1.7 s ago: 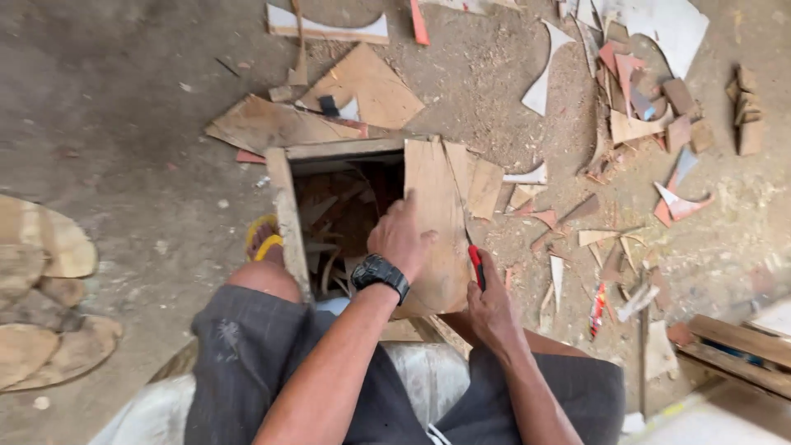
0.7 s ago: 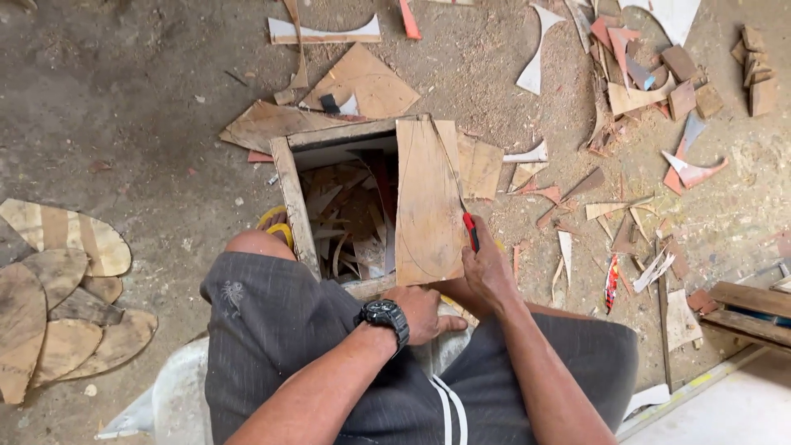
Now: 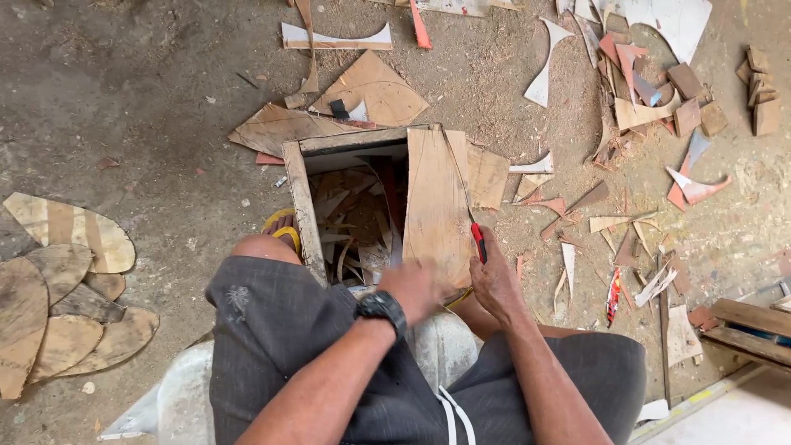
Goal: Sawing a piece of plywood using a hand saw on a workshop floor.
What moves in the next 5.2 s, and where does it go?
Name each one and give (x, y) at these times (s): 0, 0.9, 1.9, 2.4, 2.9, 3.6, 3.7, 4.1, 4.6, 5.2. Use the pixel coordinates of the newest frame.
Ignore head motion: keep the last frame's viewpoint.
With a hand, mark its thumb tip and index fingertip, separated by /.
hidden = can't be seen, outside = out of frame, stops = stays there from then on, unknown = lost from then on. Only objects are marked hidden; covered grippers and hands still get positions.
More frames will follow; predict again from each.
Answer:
hand saw with red and black handle: (475, 227) (467, 212) (453, 189) (464, 236) (461, 203) (461, 219) (461, 230) (464, 225) (455, 220) (456, 219)
plywood piece with pencil outline: (438, 208) (438, 208) (438, 208) (438, 208) (438, 208) (438, 208) (438, 208) (421, 212) (413, 202) (412, 207)
open wooden box frame: (370, 215) (360, 218) (345, 191) stops
left hand: (457, 288)/(430, 275) (315, 208)/(295, 202) (369, 250)/(368, 241) (440, 322)/(415, 309) (454, 303)/(405, 309) (447, 290)/(419, 297) (422, 254)/(402, 256) (418, 243)/(384, 211) (429, 249)/(441, 209) (426, 242)/(436, 215)
right hand: (476, 258)/(480, 224) (466, 242)/(474, 211) (458, 224)/(464, 196) (464, 242)/(465, 220) (471, 234)/(463, 208) (478, 264)/(469, 244) (466, 251)/(466, 223) (461, 250)/(464, 219) (451, 248)/(455, 217) (453, 247)/(458, 220)

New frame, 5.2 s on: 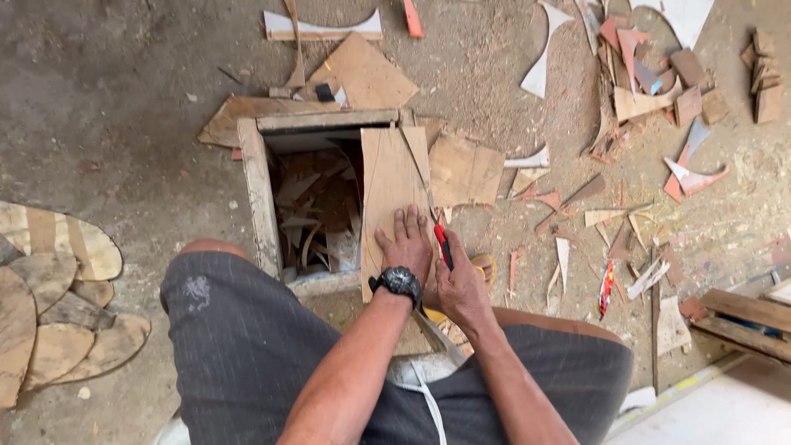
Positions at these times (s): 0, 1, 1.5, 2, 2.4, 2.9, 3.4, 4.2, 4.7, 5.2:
hand saw with red and black handle: (439, 230) (442, 241) (448, 269) (439, 241) (465, 296) (463, 301) (431, 246) (435, 244) (433, 239) (431, 246)
left hand: (411, 246)/(421, 219) (406, 261)/(420, 227) (393, 261)/(422, 232) (414, 261)/(422, 229) (396, 264)/(420, 226) (397, 252)/(412, 223) (404, 255)/(410, 226) (416, 261)/(414, 228) (424, 269)/(415, 225) (405, 252)/(413, 225)
right hand: (436, 260)/(442, 230) (440, 277)/(446, 242) (450, 306)/(457, 267) (439, 272)/(449, 241) (468, 341)/(478, 298) (468, 339)/(476, 294) (436, 280)/(441, 243) (430, 278)/(437, 241) (428, 277)/(433, 239) (428, 286)/(434, 246)

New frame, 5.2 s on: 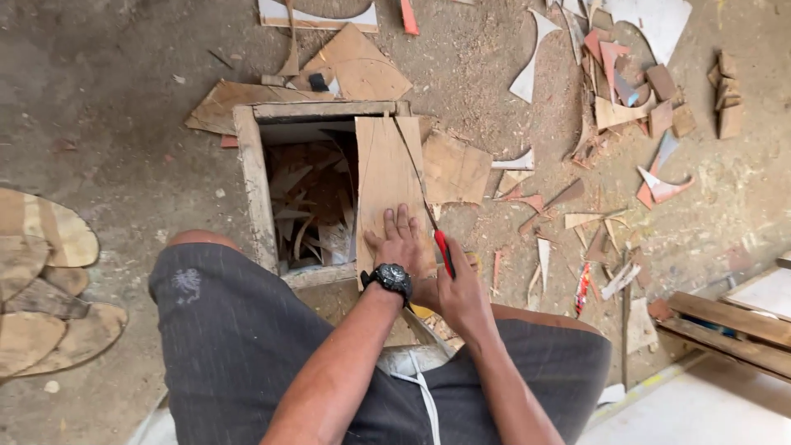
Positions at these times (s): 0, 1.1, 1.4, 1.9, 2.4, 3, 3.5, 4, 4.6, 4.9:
hand saw with red and black handle: (439, 236) (434, 225) (450, 270) (431, 222) (456, 282) (427, 211) (430, 220) (433, 223) stops
left hand: (403, 245)/(411, 219) (403, 253)/(414, 221) (400, 252)/(412, 222) (399, 258)/(414, 221) (397, 249)/(415, 217) (399, 252)/(413, 220) (403, 251)/(415, 222) (402, 255)/(418, 223) (426, 265)/(424, 235) (431, 267)/(426, 241)
right hand: (435, 274)/(440, 236) (424, 263)/(430, 226) (452, 300)/(456, 259) (419, 255)/(423, 215) (459, 320)/(465, 282) (427, 238)/(430, 208) (428, 255)/(433, 221) (432, 250)/(437, 217) (430, 262)/(435, 226) (441, 255)/(442, 219)

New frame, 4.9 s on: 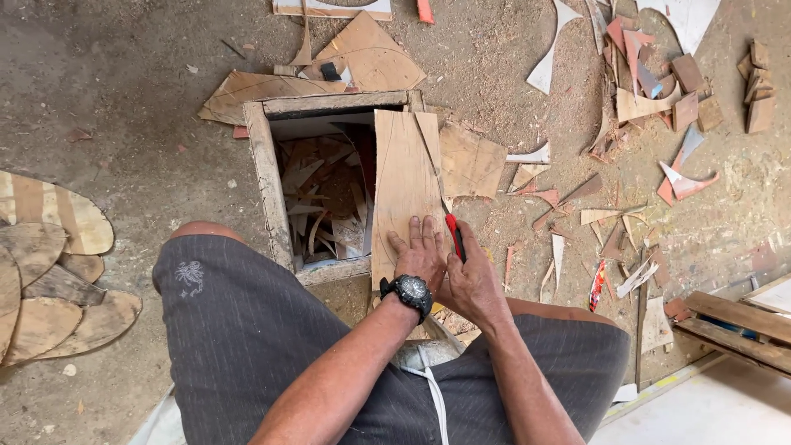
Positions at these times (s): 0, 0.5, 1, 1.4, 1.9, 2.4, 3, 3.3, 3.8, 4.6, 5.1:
hand saw with red and black handle: (450, 220) (448, 223) (449, 230) (450, 228) (451, 226) (452, 227) (456, 241) (474, 286) (449, 224) (446, 217) (446, 217)
left hand: (443, 262)/(438, 235) (433, 264)/(436, 238) (415, 257)/(429, 226) (414, 261)/(428, 229) (411, 262)/(429, 230) (418, 260)/(430, 230) stops
right hand: (454, 251)/(455, 214) (444, 262)/(450, 224) (443, 266)/(452, 230) (448, 264)/(456, 229) (451, 258)/(460, 228) (454, 248)/(458, 223) (459, 280)/(465, 247) (477, 328)/(489, 289) (451, 252)/(460, 224) (449, 243)/(452, 215) (448, 245)/(453, 216)

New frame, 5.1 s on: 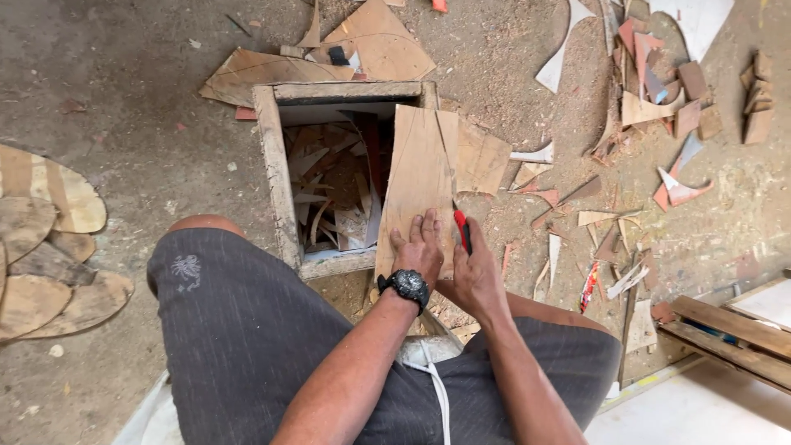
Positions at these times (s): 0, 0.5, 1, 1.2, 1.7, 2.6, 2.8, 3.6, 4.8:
hand saw with red and black handle: (459, 216) (468, 240) (456, 214) (460, 210) (469, 248) (464, 237) (456, 220) stops
right hand: (460, 244)/(465, 215) (467, 277)/(473, 245) (459, 240)/(465, 214) (461, 237)/(466, 213) (467, 284)/(475, 250) (461, 270)/(469, 236) (454, 242)/(454, 209) (452, 250)/(458, 217) (454, 253)/(458, 222)

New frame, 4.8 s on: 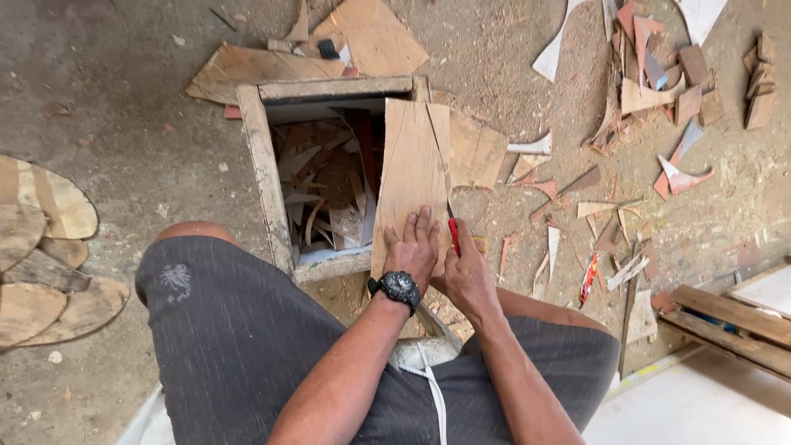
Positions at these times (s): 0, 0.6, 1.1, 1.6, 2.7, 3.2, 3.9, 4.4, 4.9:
hand saw with red and black handle: (452, 224) (471, 275) (452, 218) (449, 207) (456, 223) (455, 224) (449, 216) (459, 238) (461, 242)
right hand: (447, 253)/(451, 221) (469, 304)/(474, 263) (448, 243)/(453, 211) (447, 234)/(451, 207) (454, 250)/(458, 220) (448, 251)/(455, 217) (443, 244)/(451, 209) (451, 269)/(462, 229) (459, 278)/(468, 243)

